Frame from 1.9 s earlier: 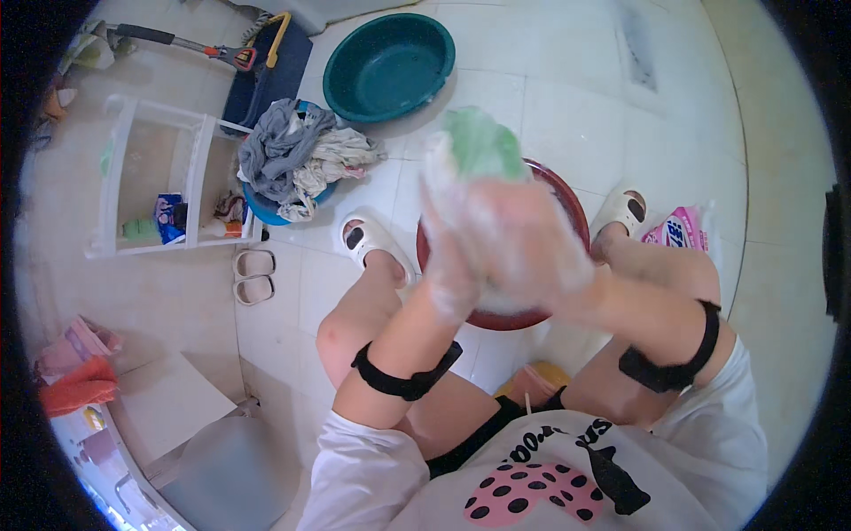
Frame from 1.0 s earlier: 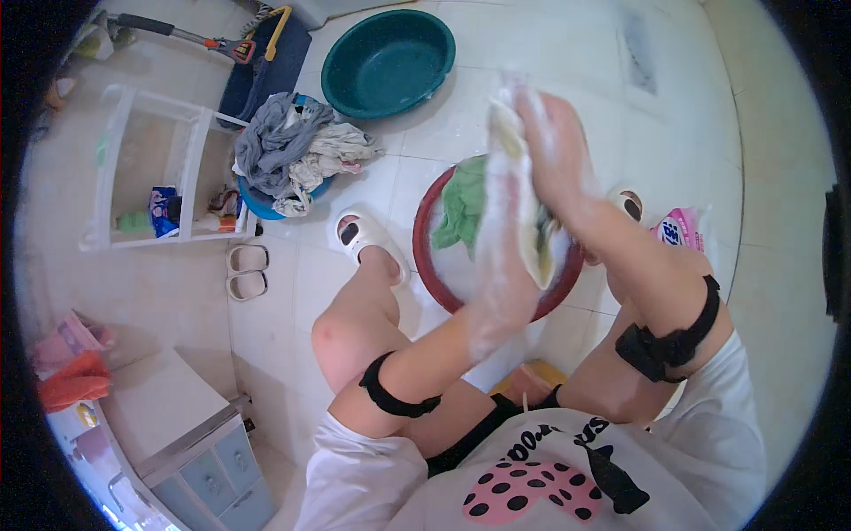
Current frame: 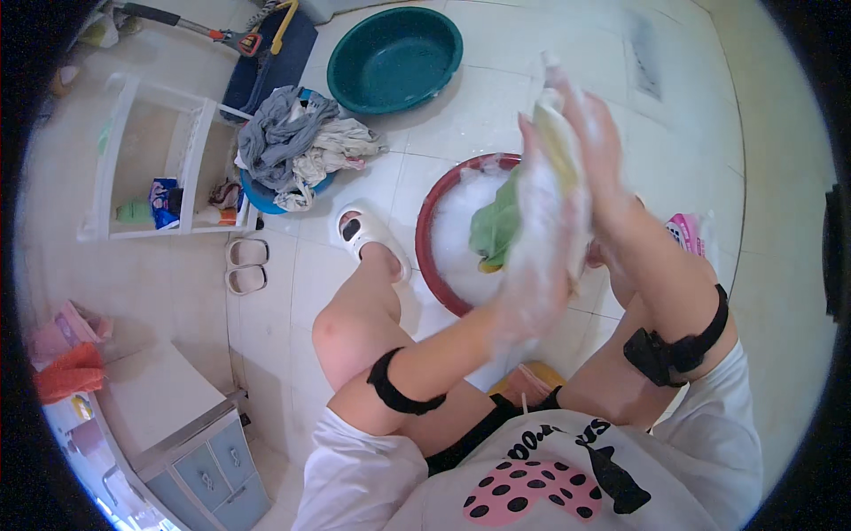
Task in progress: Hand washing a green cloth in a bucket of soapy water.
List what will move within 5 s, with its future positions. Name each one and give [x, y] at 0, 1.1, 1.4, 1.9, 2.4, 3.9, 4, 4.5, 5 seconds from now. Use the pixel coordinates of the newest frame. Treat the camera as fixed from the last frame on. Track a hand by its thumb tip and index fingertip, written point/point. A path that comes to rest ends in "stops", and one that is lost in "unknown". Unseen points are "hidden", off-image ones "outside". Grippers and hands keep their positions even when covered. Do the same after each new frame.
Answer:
green and yellow cloth: [532, 186] [546, 179] [556, 201] [538, 186] [485, 185] [569, 117] [579, 108] [538, 127] [506, 170]
left hand: [570, 213]/[543, 150] [584, 188]/[548, 120] [501, 171]/[527, 148] [475, 155]/[472, 116] [473, 148]/[477, 131] [559, 234]/[563, 172] [562, 238]/[575, 180] [452, 121]/[469, 92] [454, 127]/[434, 87]
right hand: [534, 114]/[527, 108] [617, 210]/[574, 127] [601, 103]/[545, 118] [551, 167]/[526, 120] [479, 249]/[463, 145] [616, 73]/[556, 55] [639, 64]/[572, 42] [597, 62]/[526, 58] [522, 148]/[498, 148]

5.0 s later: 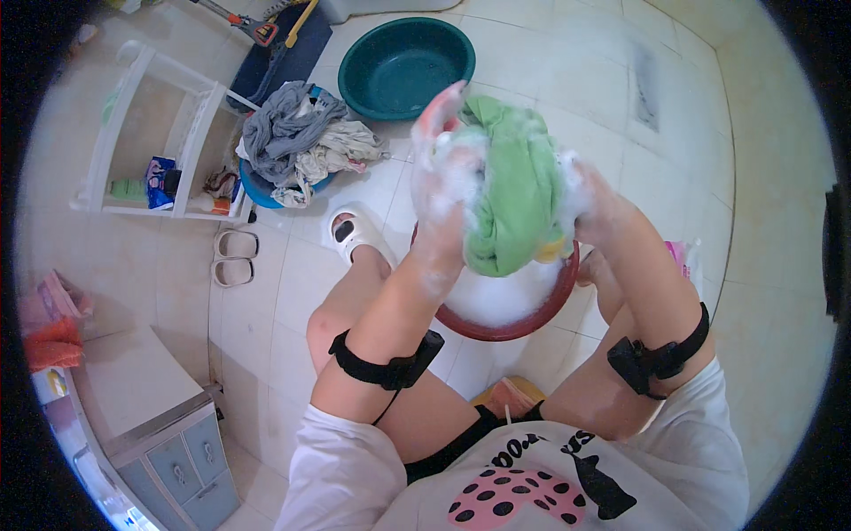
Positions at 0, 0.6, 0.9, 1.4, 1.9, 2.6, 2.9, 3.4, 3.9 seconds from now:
green and yellow cloth: [515, 186] [514, 201] [492, 192] [498, 213] [515, 204] [453, 144] [496, 172] [471, 167] [471, 151]
left hand: [475, 141]/[457, 101] [477, 132]/[471, 101] [422, 116]/[416, 83] [487, 139]/[481, 99] [494, 199]/[542, 151] [479, 179]/[487, 121] [525, 203]/[532, 168] [490, 147]/[454, 113] [393, 100]/[453, 88]
right hand: [530, 167]/[506, 165] [532, 167]/[501, 176] [545, 159]/[493, 169] [491, 237]/[474, 216] [526, 213]/[508, 216] [567, 117]/[486, 140] [483, 251]/[462, 207] [476, 240]/[471, 205] [508, 205]/[470, 193]

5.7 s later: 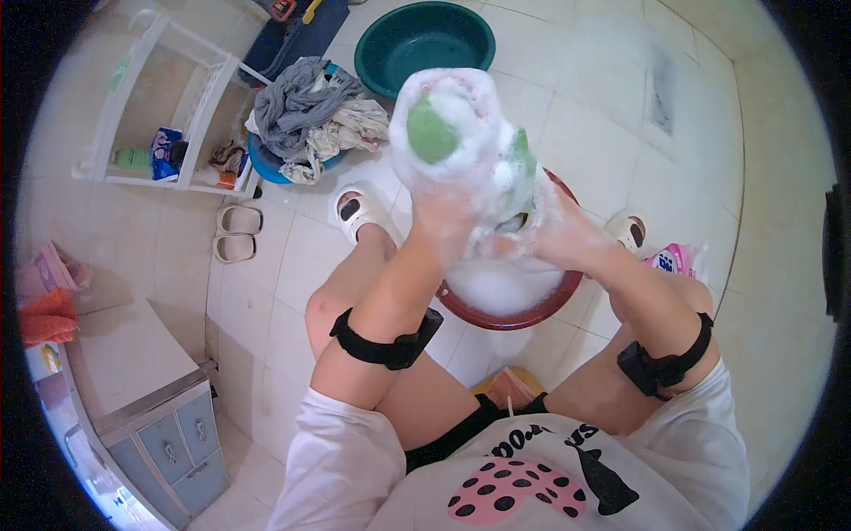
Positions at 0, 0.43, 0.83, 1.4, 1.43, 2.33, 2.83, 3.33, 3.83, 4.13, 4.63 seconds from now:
green and yellow cloth: [476, 153] [507, 205] [516, 191] [498, 173] [499, 173] [505, 174] [485, 171] [516, 111] [508, 194] [550, 170] [548, 222]
left hand: [502, 132]/[478, 98] [472, 175]/[553, 86] [564, 193]/[578, 146] [515, 124]/[524, 104] [511, 122]/[520, 103] [481, 96]/[517, 85] [408, 76]/[425, 85] [449, 85]/[470, 47] [503, 121]/[499, 83] [488, 103]/[476, 61] [557, 219]/[576, 201]
right hand: [490, 234]/[494, 175] [570, 260]/[500, 236] [501, 277]/[470, 228] [486, 226]/[490, 199] [488, 224]/[491, 196] [522, 208]/[505, 177] [515, 220]/[513, 192] [588, 106]/[577, 86] [518, 166]/[510, 153] [582, 143]/[559, 92] [565, 140]/[526, 121]

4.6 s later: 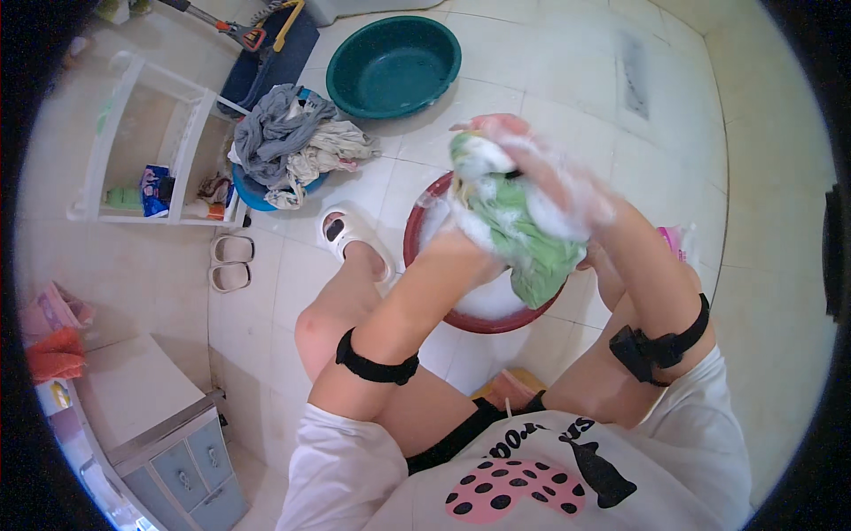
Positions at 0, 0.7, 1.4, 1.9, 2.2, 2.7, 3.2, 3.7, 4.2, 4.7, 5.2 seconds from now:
green and yellow cloth: [519, 223] [512, 127] [517, 141] [440, 96] [474, 152] [477, 159] [510, 191] [534, 217] [535, 263] [522, 258] [545, 256]
left hand: [529, 219]/[545, 199] [528, 223]/[533, 212] [475, 143]/[461, 133] [267, 101]/[293, 91] [328, 107]/[358, 72] [467, 119]/[480, 95] [453, 185]/[442, 184] [413, 184]/[400, 182] [334, 143]/[333, 137] [310, 159]/[318, 155] [309, 157]/[316, 147]
right hand: [523, 141]/[487, 128] [505, 147]/[472, 140] [522, 122]/[501, 110] [624, 57]/[592, 51] [565, 92]/[536, 89] [478, 194]/[454, 158] [554, 145]/[540, 131] [560, 217]/[555, 215] [519, 294]/[518, 292] [495, 218]/[494, 208] [535, 250]/[537, 241]

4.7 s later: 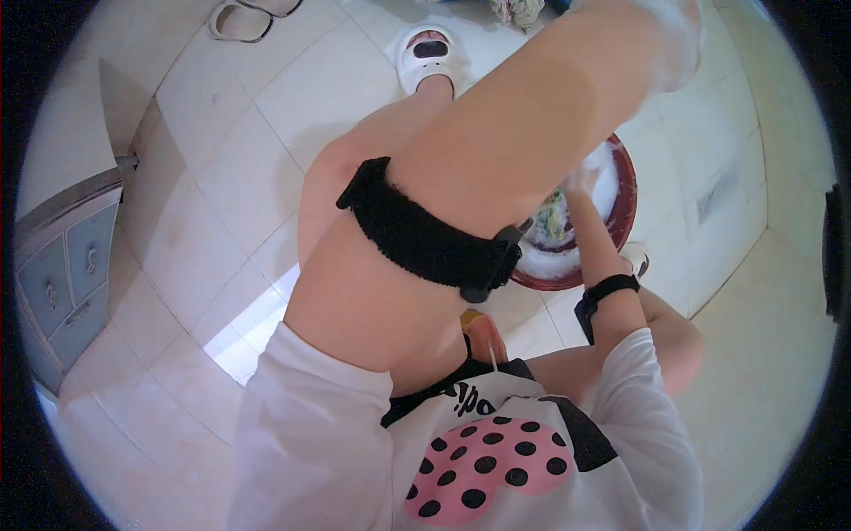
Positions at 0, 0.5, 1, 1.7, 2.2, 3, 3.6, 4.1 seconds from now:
green and yellow cloth: [553, 219] [586, 242] [600, 231] [739, 265] [730, 249] [733, 212] [724, 216] [733, 209]
left hand: [674, 19]/[661, 16] [680, 19]/[671, 14] [648, 45]/[633, 25] [660, 263]/[684, 221] [768, 224]/[777, 257] [743, 237]/[765, 228] [741, 259]/[755, 236] [743, 244]/[751, 222]
right hand: [562, 169]/[567, 161] [586, 230]/[587, 223] [590, 240]/[582, 231] [782, 290]/[775, 263] [728, 280]/[717, 260] [716, 231]/[742, 205] [729, 201]/[735, 178] [753, 206]/[744, 193]

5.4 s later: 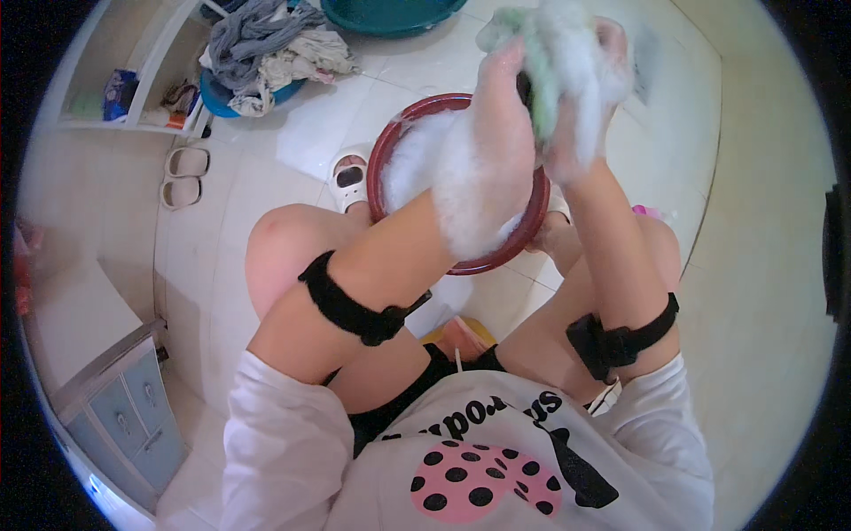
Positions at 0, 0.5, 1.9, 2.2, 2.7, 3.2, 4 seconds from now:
green and yellow cloth: [535, 66] [547, 54] [484, 141] [551, 148] [541, 95] [498, 77] [572, 113]
left hand: [524, 73]/[560, 59] [532, 106]/[546, 62] [479, 21]/outside [526, 47]/[542, 25] [565, 30]/outside outside [474, 87]/[485, 67]
right hand: [556, 50]/[550, 37] [582, 7]/[540, 10] [488, 43]/[465, 46] [573, 38]/[533, 22] [569, 31]/[538, 20] [610, 39]/[585, 35] [673, 80]/[652, 71]

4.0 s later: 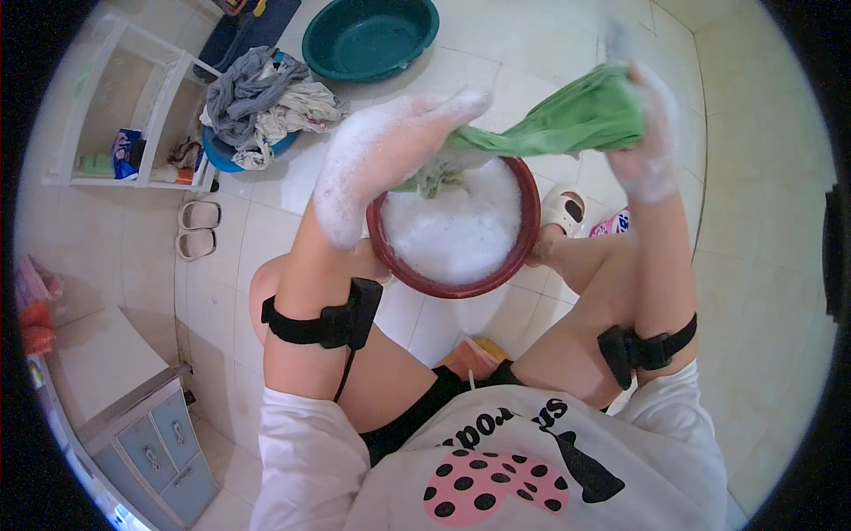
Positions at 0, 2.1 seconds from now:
green and yellow cloth: [539, 130] [536, 166]
left hand: [441, 123]/[452, 102] [497, 79]/[534, 85]
right hand: [633, 74]/[613, 70] [504, 128]/[485, 112]

